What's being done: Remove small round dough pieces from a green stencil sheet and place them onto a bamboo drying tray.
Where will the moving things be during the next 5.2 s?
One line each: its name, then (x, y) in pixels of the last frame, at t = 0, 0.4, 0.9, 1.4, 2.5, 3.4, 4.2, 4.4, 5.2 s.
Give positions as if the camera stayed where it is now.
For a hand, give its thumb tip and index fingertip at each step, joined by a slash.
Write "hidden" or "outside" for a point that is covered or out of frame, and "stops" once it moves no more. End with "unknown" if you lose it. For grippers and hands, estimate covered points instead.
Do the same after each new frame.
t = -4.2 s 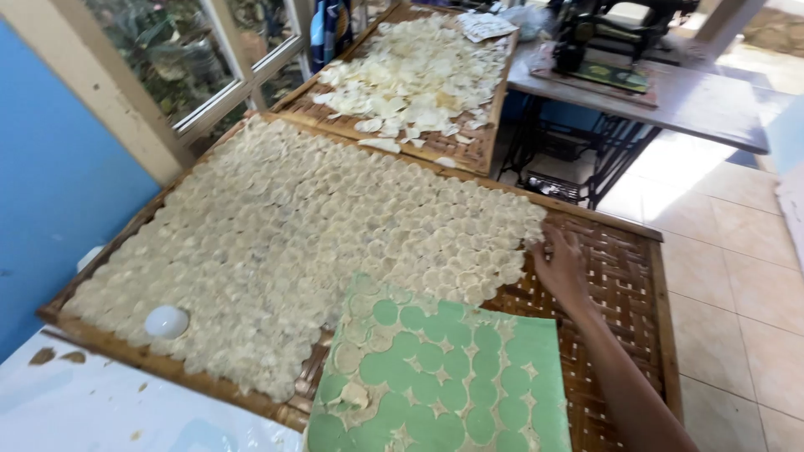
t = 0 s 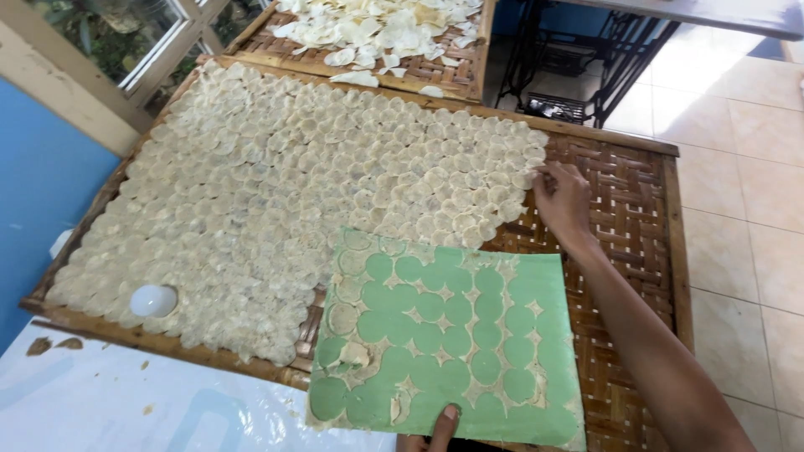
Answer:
green stencil sheet: (446, 339) (451, 350) (450, 343) (453, 340) (457, 322) (488, 335) (483, 328) stops
round dough piece: (342, 318) (345, 321) (344, 322) (338, 326) (548, 159) (557, 138) stops
round dough piece: (349, 289) (345, 293) (342, 293) (343, 289) (410, 237) (446, 229) (440, 230) (445, 230) (454, 229)
round dough piece: (352, 262) (354, 265) (352, 265) (354, 260) (424, 217) (463, 218) hidden hidden hidden
round dough piece: (357, 240) (356, 243) (355, 244) (357, 239) (438, 197) (478, 206) hidden hidden hidden
crumpled dough lump: (356, 354) (361, 358) (361, 355) (362, 354) (384, 302) (413, 268) stops
ragged dough piece: (363, 370) (371, 371) (370, 371) (371, 368) (384, 318) (414, 283) stops
left hand: (451, 418)/(438, 386) (455, 423)/(443, 386) (453, 424)/(441, 382) (451, 420)/(438, 386) (432, 399)/(432, 383) (438, 374)/(440, 370) (438, 369)/(439, 353) stops
right hand: (535, 180)/(538, 170) (429, 275)/(417, 254) (364, 330)/(348, 311) (356, 328)/(353, 315) (541, 168)/(540, 158) (548, 161)/(561, 138) (456, 240)/(450, 221) (455, 237)/(455, 224) (464, 234)/(463, 223)

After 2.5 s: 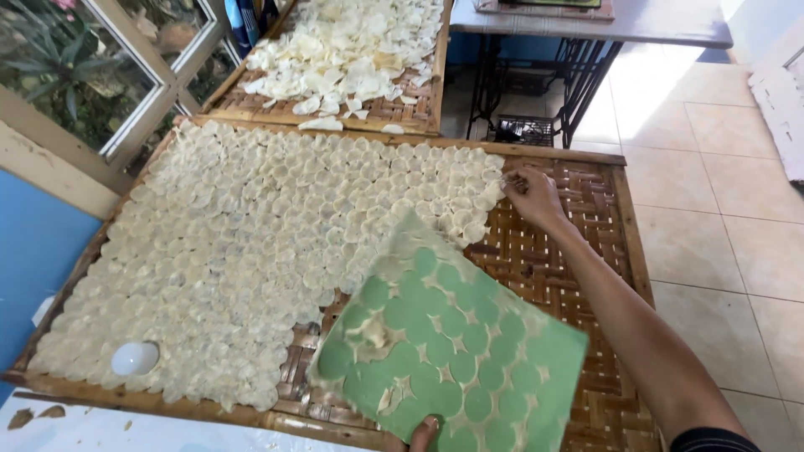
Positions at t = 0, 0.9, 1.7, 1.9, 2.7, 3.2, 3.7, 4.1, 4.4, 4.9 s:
green stencil sheet: (446, 345) (468, 354) (461, 348) (462, 347) (463, 343) stops
round dough piece: (509, 180) (511, 161) stops
round dough piece: (388, 267) (412, 258) (404, 260) (411, 259) (415, 258) (512, 199) (516, 165) (507, 170) stops
round dough piece: (403, 246) (428, 245) hidden hidden hidden (429, 241) stops
round dough piece: (413, 226) (445, 232) hidden hidden hidden (444, 228) (449, 228) (447, 228) (447, 225) hidden
crumpled dough lump: (373, 333) (391, 297) (390, 295) (391, 296) stops
ragged dough piece: (374, 349) (394, 312) stops
left hand: (429, 426)/(427, 409) (424, 398)/(427, 394) (423, 393)/(423, 377) (423, 393)/(422, 375) stops
right hand: (504, 189)/(502, 180) (508, 182)/(516, 161) (427, 266)/(420, 249) (428, 263)/(427, 251) (434, 260)/(432, 249) (511, 204)/(512, 196) (517, 169)/(522, 158) (505, 195)/(507, 174) (458, 253)/(452, 243) (446, 240)/(441, 226)

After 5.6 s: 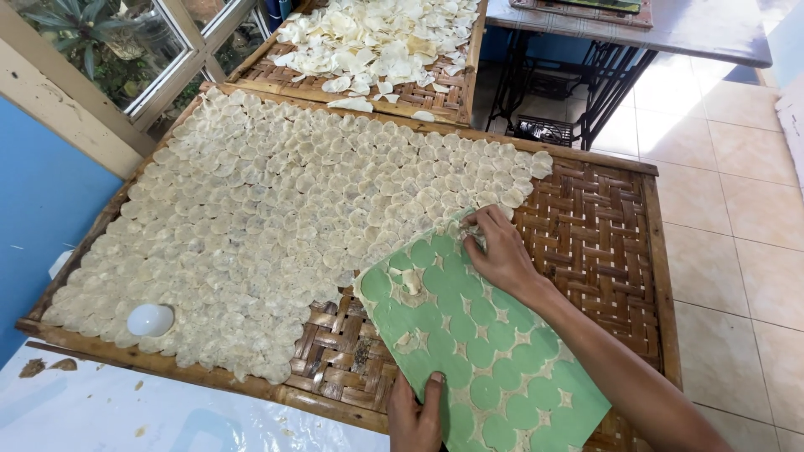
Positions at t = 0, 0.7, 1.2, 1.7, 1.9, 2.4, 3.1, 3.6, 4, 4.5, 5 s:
round dough piece: (464, 230) (465, 232) (536, 193) (550, 178) (542, 179) (537, 184) stops
round dough piece: hidden hidden (470, 219) (471, 220) (470, 220) (473, 217) (479, 219) (471, 222) (482, 219) (487, 216) (527, 214)
right hand: (471, 240)/(465, 226) (470, 239)/(469, 227) (530, 200)/(533, 192) (542, 182)/(548, 168) (541, 180)/(544, 173) (491, 230)/(488, 221) (483, 228)/(480, 214) (476, 231)/(477, 224) (483, 223)/(486, 222) (487, 218)/(491, 212) (534, 212)/(536, 205)

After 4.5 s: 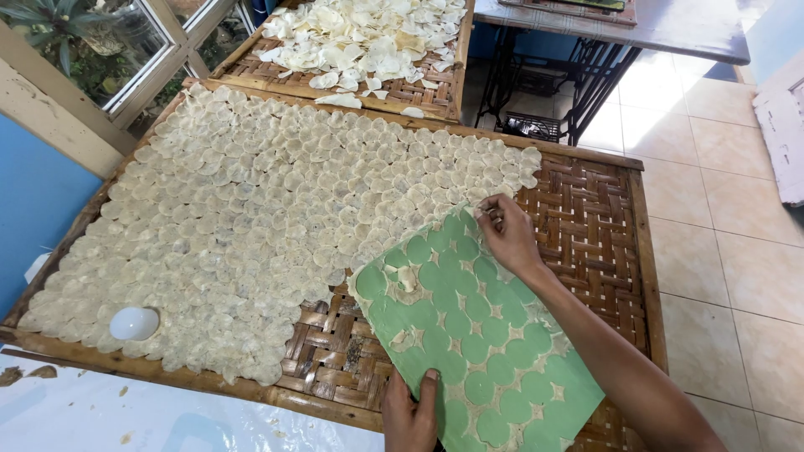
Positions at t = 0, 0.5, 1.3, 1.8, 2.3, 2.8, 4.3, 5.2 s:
round dough piece: (479, 212) (517, 209) (527, 190) (524, 192) (524, 192) (524, 192) hidden hidden
round dough piece: hidden (484, 245) (485, 243) (485, 241) (482, 243) (488, 243) (521, 200) (515, 205)
right hand: (478, 215)/(483, 208) (525, 208)/(526, 201) (536, 191)/(538, 171) (497, 250)/(496, 241) (492, 250)/(493, 242) (496, 249)/(494, 241) (532, 205)/(528, 190) (414, 289)/(410, 270)

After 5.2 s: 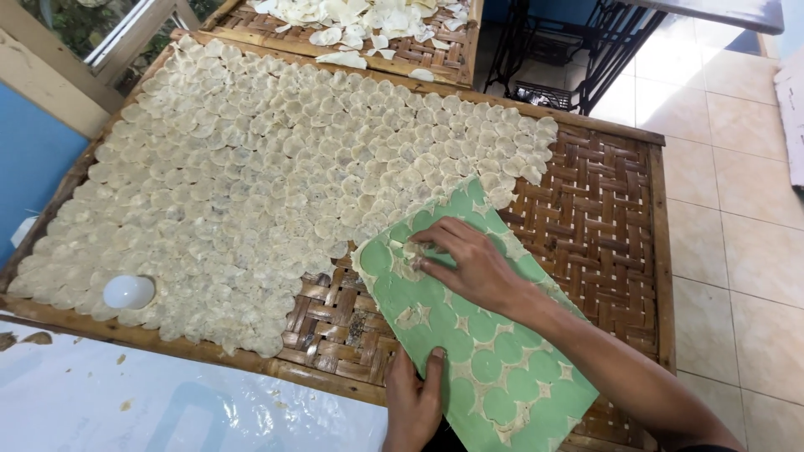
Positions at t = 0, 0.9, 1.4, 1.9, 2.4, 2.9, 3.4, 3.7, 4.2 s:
crumpled dough lump: (413, 252) (455, 220) stops
ragged dough piece: (408, 269) (419, 278) (423, 273) (461, 239) (499, 266) (527, 234) (518, 180) (518, 178) (530, 178)
right hand: (420, 261)/(416, 241) (423, 283)/(425, 271) (428, 278)/(424, 268) (476, 243)/(470, 231) (503, 271)/(504, 266) (529, 226)/(529, 226) (525, 177)/(526, 170) (528, 179)/(520, 165) (538, 192)/(538, 175)

